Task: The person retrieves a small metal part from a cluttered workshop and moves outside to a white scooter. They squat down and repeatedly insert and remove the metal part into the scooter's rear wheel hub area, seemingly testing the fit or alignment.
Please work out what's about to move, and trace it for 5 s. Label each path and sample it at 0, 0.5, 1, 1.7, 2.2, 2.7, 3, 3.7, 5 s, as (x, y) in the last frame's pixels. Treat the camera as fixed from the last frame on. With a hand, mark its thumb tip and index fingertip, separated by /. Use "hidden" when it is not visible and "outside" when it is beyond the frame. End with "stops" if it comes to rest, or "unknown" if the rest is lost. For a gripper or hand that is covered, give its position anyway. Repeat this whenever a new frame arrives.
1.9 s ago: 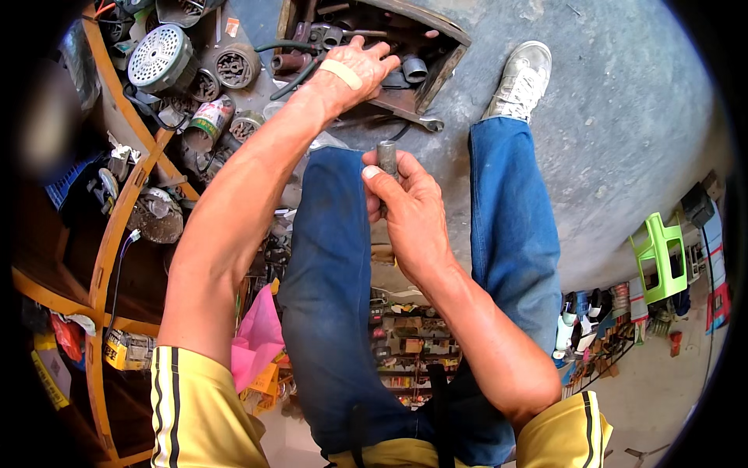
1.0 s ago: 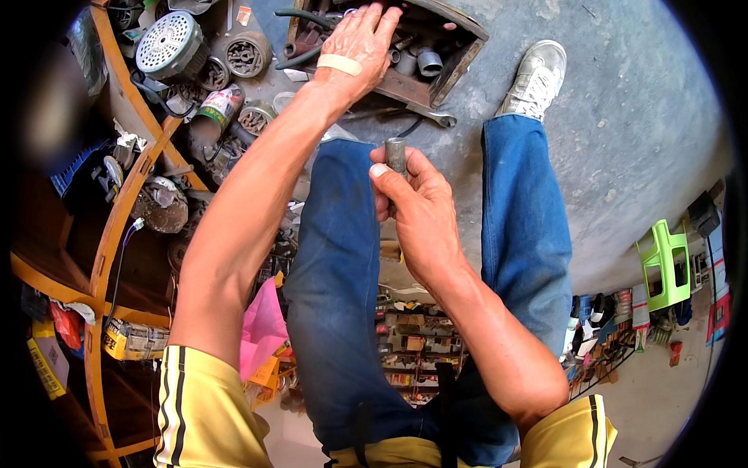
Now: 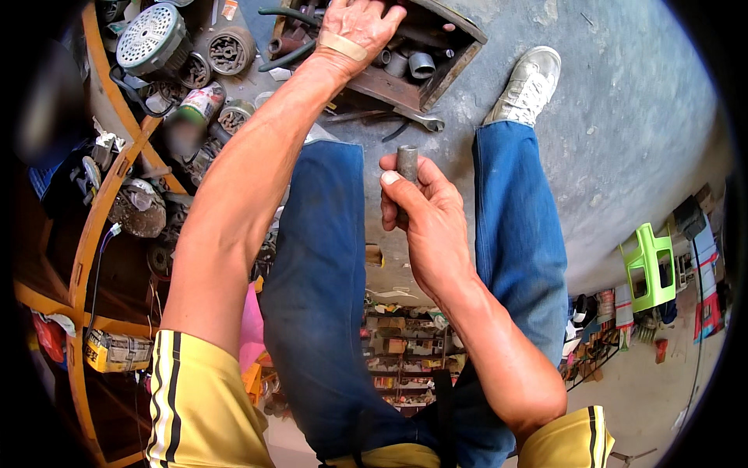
grey metal socket: (407, 164) (405, 159) (412, 153) (459, 153) (478, 153) (476, 152) (479, 150) (485, 149) (452, 46)
ratchet wrench with yellow and grey handle: hidden (362, 76) (332, 94) (411, 113) (435, 97) (431, 98) (429, 95) (429, 96) (396, 43)
pliers with dark green handles: (296, 35) (296, 35) (296, 35) (296, 35) (365, 44) (390, 70) (407, 89) (389, 73) hidden
left hand: (383, 17)/(388, 11) (342, 58)/(360, 46) (326, 84)/(347, 64) (386, 99)/(405, 57) (339, 56)/(337, 48) (378, 89)/(364, 74) (389, 86)/(373, 69) (355, 62)/(349, 39) (314, 176)/(300, 155)
right hand: (386, 175)/(383, 168) (385, 170)/(382, 164) (392, 163)/(386, 157) (421, 146)/(438, 154) (436, 143)/(455, 152) (434, 148)/(452, 155) (438, 142)/(458, 148) (446, 140)/(464, 146) (447, 82)/(469, 45)

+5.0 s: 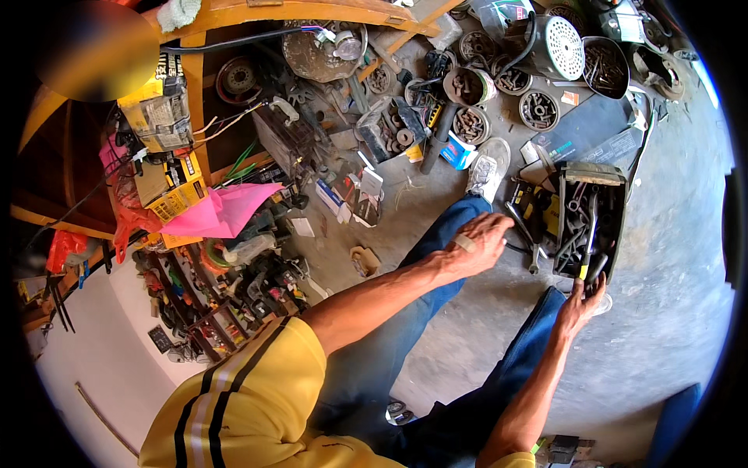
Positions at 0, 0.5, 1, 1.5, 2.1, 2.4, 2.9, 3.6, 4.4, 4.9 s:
thick hollow metal cylinder: (404, 137) (404, 137) (404, 137) (404, 137) (404, 137) (404, 137) (404, 137) (420, 136) (318, 123) (326, 108)
rusty tubular socket wrench: hidden hidden hidden hidden (389, 143) (373, 146) hidden hidden (363, 146) (363, 146)
left hand: (501, 241)/(508, 223) (476, 238)/(477, 220) (392, 183)/(390, 177) (401, 150)/(397, 147) (393, 151)/(390, 149) (374, 153)/(369, 146) (416, 148)/(416, 129) (422, 141)/(412, 132) (309, 132)/(312, 125) (311, 104)/(312, 88)
right hand: (580, 279)/(599, 275) (537, 263)/(552, 250) (484, 277)/(493, 270) (455, 301)/(464, 297) (446, 299)/(454, 295) (443, 293)/(450, 288) (399, 264)/(409, 257) (388, 249)/(394, 244) (384, 238)/(389, 234) (377, 237)/(381, 234)

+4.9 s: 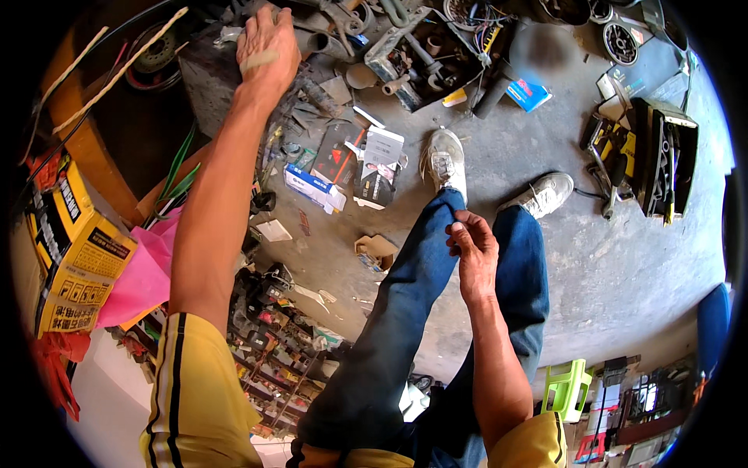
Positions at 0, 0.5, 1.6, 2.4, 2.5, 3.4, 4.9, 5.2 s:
thick hollow metal cylinder: (309, 42) (333, 49) (333, 49) (333, 49) (333, 49) (333, 49) (333, 49) hidden
left hand: (285, 35)/(287, 8) (449, 80)/(439, 71) (418, 80)/(441, 63) (411, 93)/(416, 77) (416, 91)/(416, 79) (449, 63)/(444, 50) (411, 59)/(409, 53) (416, 76)/(400, 69)
right hand: (457, 225)/(454, 217) (457, 223)/(453, 216) (461, 219)/(456, 214) (463, 214)/(459, 211) (463, 214)/(459, 210) (461, 217)/(457, 212) (469, 211)/(464, 205) (486, 204)/(479, 193)

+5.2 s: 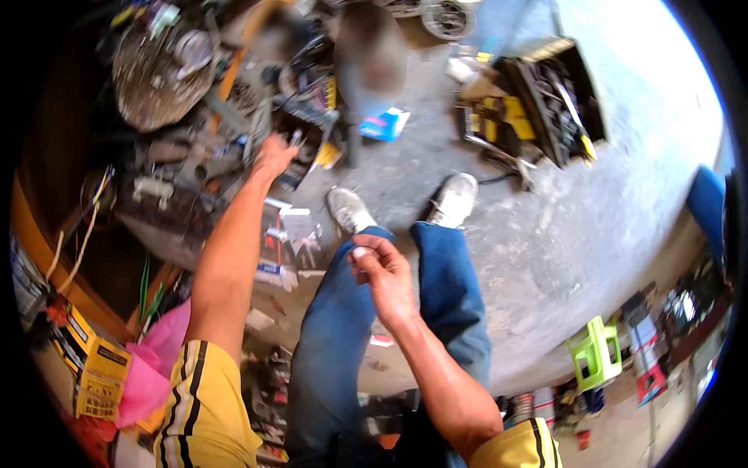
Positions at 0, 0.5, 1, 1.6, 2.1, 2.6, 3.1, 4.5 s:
short steel socket adapter: (294, 139) (546, 390) hidden hidden hidden hidden hidden hidden
left hand: (295, 149)/(283, 147) (512, 423)/(522, 405) unknown
right hand: (357, 248)/(353, 239) (531, 421)/(512, 396) unknown

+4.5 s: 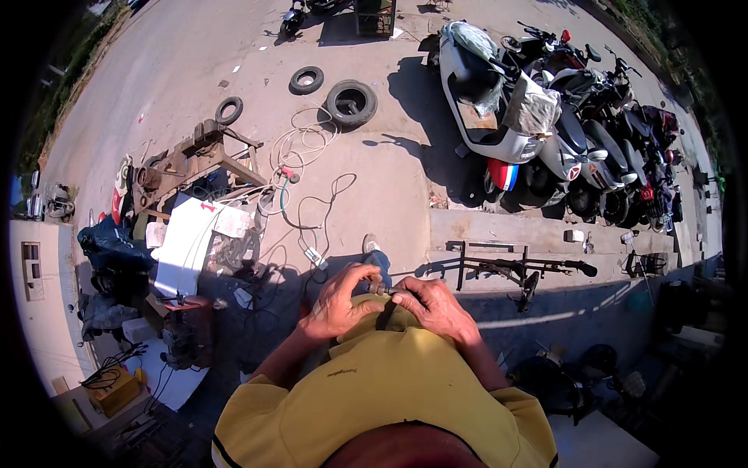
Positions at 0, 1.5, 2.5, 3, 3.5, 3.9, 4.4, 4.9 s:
short steel socket adapter: (388, 291) (405, 14) outside outside outside outside outside outside
left hand: (383, 302)/(376, 271) (401, 13)/(397, 15) outside outside outside outside outside outside
right hand: (397, 297)/(402, 295) (410, 12)/(410, 16) outside outside outside outside outside outside

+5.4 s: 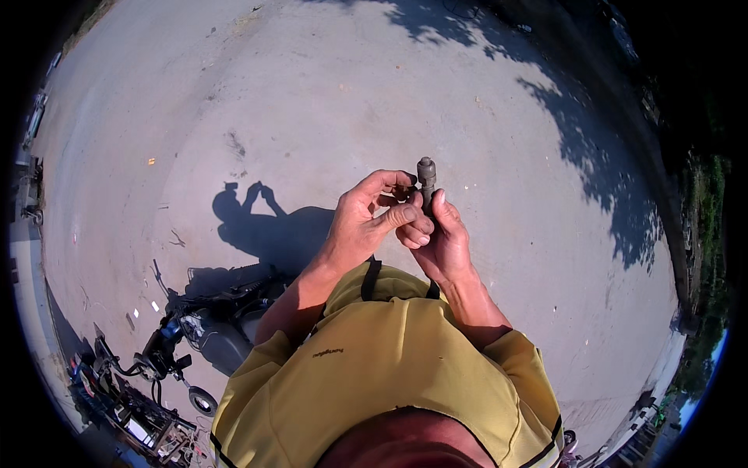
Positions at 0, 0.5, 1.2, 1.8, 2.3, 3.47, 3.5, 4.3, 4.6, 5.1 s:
grey metal socket: (428, 201) (402, 18) outside outside outside outside outside outside outside outside
short steel socket adapter: (427, 173) (404, 1) outside outside outside outside outside outside outside outside
left hand: (414, 208)/(409, 181) outside outside outside outside outside outside outside outside outside
right hand: (447, 189)/(417, 205) (414, 14)/(388, 21) outside outside outside outside outside outside outside outside

